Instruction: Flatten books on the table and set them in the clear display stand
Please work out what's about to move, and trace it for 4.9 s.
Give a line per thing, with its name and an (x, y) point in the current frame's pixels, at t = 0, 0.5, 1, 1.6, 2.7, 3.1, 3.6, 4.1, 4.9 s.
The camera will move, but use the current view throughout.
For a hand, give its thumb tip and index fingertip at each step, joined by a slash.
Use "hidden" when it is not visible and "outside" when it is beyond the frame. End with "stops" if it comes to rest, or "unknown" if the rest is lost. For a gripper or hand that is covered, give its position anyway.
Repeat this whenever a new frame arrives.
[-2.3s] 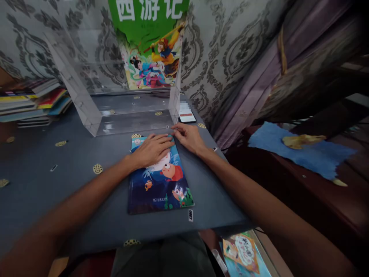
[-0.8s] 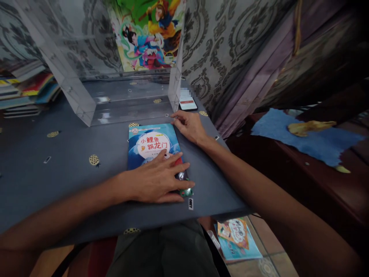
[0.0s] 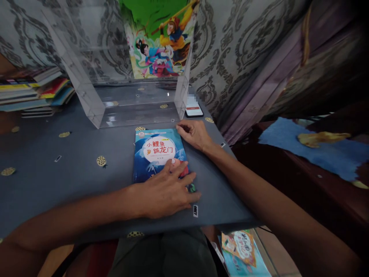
blue picture book with orange carp cover: (161, 162) (161, 162) (161, 162) (159, 160) (157, 162) (157, 161) (157, 160) (157, 160) (155, 158)
left hand: (192, 207)/(198, 195) (188, 194)/(198, 183) (179, 175)/(189, 174) (159, 142)/(166, 138) (150, 143)/(163, 137) (167, 156)/(183, 150) (171, 163)/(189, 152) (165, 171)/(193, 173) (161, 206)/(168, 213)
right hand: (178, 127)/(176, 132) (171, 133)/(167, 132) (175, 138)/(167, 133) (192, 194)/(180, 185) (193, 158)/(188, 150) (194, 155)/(193, 150) (205, 153)/(196, 148) (201, 154)/(195, 150) (199, 175)/(193, 175)

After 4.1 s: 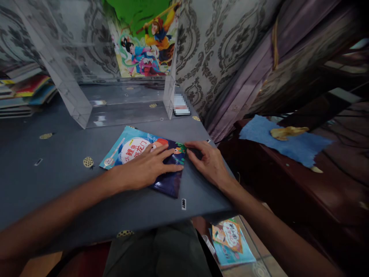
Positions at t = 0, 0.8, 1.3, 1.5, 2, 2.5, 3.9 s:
left hand: (155, 168)/(182, 168) (151, 202)/(158, 208) (160, 189)/(167, 175) (159, 189)/(166, 176) (160, 191)/(168, 175) (152, 177)/(160, 168) (122, 141)/(128, 137)
right hand: (189, 151)/(183, 147) (186, 170)/(181, 171) (160, 162)/(151, 161) (141, 144)/(136, 141) (143, 137)/(141, 128) (143, 138)/(142, 128) (146, 145)/(145, 134)

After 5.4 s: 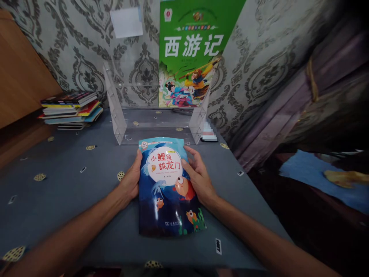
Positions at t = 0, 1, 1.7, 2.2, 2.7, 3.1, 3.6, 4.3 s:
blue picture book with orange carp cover: (168, 182) (167, 182) (167, 181) (167, 182) (168, 180) (168, 180) (172, 181) (177, 179)
left hand: (143, 149)/(163, 153) (142, 150)/(156, 153) (142, 149)/(156, 154) (143, 148)/(158, 153) (145, 151)/(157, 155) (143, 148)/(159, 154) (148, 150)/(158, 154) (155, 163)/(156, 154)
right hand: (181, 159)/(183, 146) (182, 159)/(181, 145) (180, 158)/(182, 146) (181, 158)/(183, 146) (182, 157)/(184, 145) (183, 157)/(184, 145) (187, 149)/(182, 154) (185, 153)/(186, 155)

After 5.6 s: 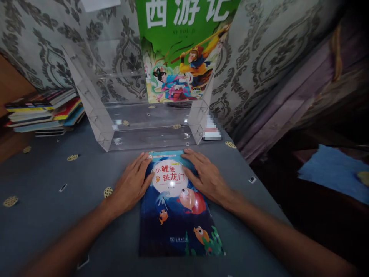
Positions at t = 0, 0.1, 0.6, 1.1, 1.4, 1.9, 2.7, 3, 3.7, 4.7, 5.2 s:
left hand: (153, 173)/(153, 160) (153, 174)/(153, 160) (152, 176)/(152, 158) (152, 175)/(152, 159) (152, 175)/(153, 159) (152, 174)/(151, 160) (185, 168)/(190, 159) (182, 171)/(193, 169) (198, 212)/(208, 204) (206, 270)/(222, 252) outside/(189, 263)
right hand: (184, 167)/(179, 157) (184, 167)/(179, 157) (183, 165)/(178, 155) (184, 166)/(181, 154) (184, 164)/(181, 153) (191, 160)/(183, 151) (197, 157)/(183, 149) (196, 157)/(184, 149) (188, 161)/(183, 151) (187, 164)/(183, 153) (187, 167)/(182, 157)

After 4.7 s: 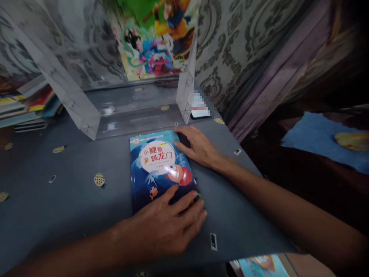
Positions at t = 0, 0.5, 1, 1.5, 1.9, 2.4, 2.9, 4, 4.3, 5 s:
blue picture book with orange carp cover: (163, 172) (163, 172) (163, 172) (163, 172) (164, 175) (160, 173) (148, 154) (148, 99) (160, 134) hidden
left hand: (191, 230)/(206, 214) (163, 241)/(175, 226) (151, 207)/(154, 212) (138, 168)/(138, 153) (131, 155)/(132, 146) (130, 149)/(132, 150) unknown
right hand: (175, 142)/(171, 132) (175, 145)/(170, 137) (149, 175)/(135, 165) (172, 165)/(166, 153) (171, 164)/(165, 152) (171, 157)/(176, 137) (178, 159)/(163, 148) (194, 96)/(192, 102) (188, 126)/(202, 127) outside/(215, 25)

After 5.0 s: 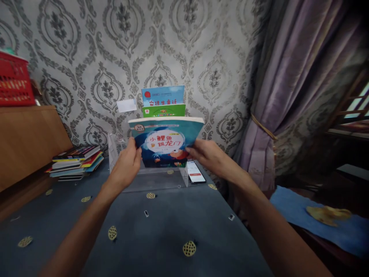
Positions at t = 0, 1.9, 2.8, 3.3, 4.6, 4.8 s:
blue picture book with orange carp cover: (165, 146) (166, 123) (165, 133) stops
left hand: (142, 148)/(142, 146) (150, 125)/(147, 119) (148, 134)/(144, 130) (148, 136)/(145, 133) stops
right hand: (186, 149)/(186, 153) (180, 126)/(179, 124) (182, 136)/(180, 134) (180, 133)/(178, 126) (181, 136)/(178, 129) (180, 141)/(178, 134)

